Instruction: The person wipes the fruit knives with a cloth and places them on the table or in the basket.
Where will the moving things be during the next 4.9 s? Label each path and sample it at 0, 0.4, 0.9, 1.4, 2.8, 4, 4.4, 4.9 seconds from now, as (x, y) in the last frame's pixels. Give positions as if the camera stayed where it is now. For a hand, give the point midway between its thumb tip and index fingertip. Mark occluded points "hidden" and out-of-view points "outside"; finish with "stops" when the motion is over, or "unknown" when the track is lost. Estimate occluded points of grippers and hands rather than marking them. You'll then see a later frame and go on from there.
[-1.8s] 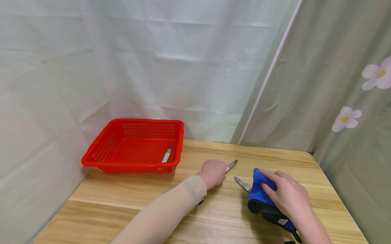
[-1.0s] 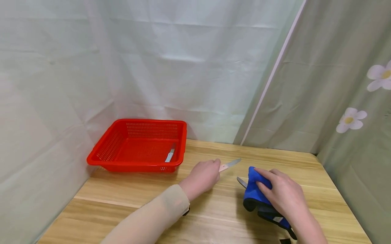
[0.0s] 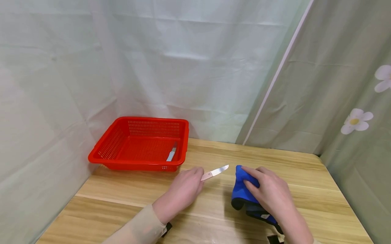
blue and dark gray cloth: (246, 192) (240, 192) (232, 194) (227, 195) (226, 196) (237, 191) (238, 190) (225, 195)
right hand: (237, 176) (230, 176) (221, 177) (217, 179) (214, 182) (228, 175) (230, 174) (215, 180)

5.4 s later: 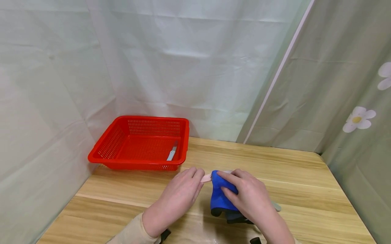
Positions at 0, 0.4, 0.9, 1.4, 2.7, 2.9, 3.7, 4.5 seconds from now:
blue and dark gray cloth: (224, 197) (226, 196) (231, 192) (235, 191) (238, 190) (238, 189) (234, 191) (227, 195)
right hand: (213, 182) (215, 181) (222, 178) (227, 175) (231, 172) (230, 173) (226, 176) (217, 181)

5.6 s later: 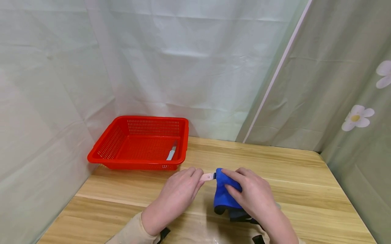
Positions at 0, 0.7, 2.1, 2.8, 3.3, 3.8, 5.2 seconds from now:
blue and dark gray cloth: (227, 195) (233, 191) (220, 197) (222, 196) (226, 193) (230, 191) (236, 189)
right hand: (217, 180) (224, 176) (211, 183) (213, 181) (217, 179) (221, 177) (228, 174)

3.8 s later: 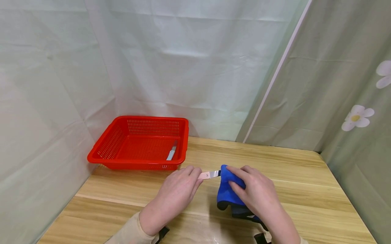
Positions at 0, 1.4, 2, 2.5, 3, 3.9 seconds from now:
pink-handled fruit knife: (207, 175) (206, 174) (206, 173) (203, 173) (195, 166) (178, 145)
blue and dark gray cloth: (230, 191) (236, 189) (240, 188) (238, 189) (237, 187) (229, 177)
left hand: (194, 181) (193, 180) (193, 177) (190, 178) (181, 173) (163, 154)
right hand: (222, 177) (228, 174) (233, 172) (231, 172) (229, 170) (218, 160)

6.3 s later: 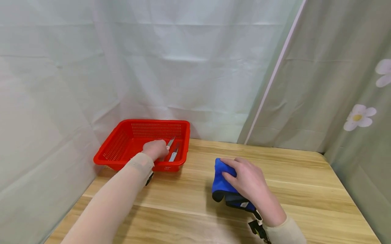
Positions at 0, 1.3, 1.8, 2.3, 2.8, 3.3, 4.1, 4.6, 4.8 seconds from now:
blue and dark gray cloth: (226, 184) (227, 188) (228, 189) (236, 188) (249, 189) (262, 191) (276, 197) (286, 200) (289, 200)
right hand: (215, 167) (216, 171) (218, 171) (226, 172) (240, 172) (253, 174) (268, 178) (279, 180) (283, 180)

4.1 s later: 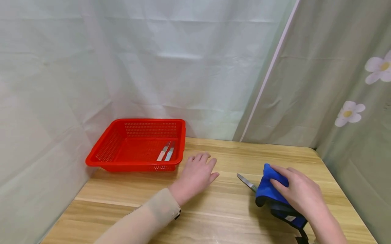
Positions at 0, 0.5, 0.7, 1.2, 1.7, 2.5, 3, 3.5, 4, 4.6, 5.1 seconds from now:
blue and dark gray cloth: (272, 193) (282, 196) (285, 196) (292, 197) (294, 199) (294, 200) (290, 199) (285, 198) (281, 198) (274, 197) (268, 195)
gray-green-handled fruit knife: (254, 188) (254, 188) (254, 188) (254, 188) (258, 189) (258, 194) (249, 198) (239, 205) (232, 209) (222, 196) (216, 192)
left hand: (210, 169) (226, 182) (233, 188) (250, 198) (258, 202) (256, 206) (246, 205) (235, 210) (227, 217) (219, 213) (215, 209)
right hand: (265, 175) (275, 176) (279, 176) (286, 176) (289, 177) (286, 178) (282, 176) (276, 176) (272, 175) (264, 175) (258, 175)

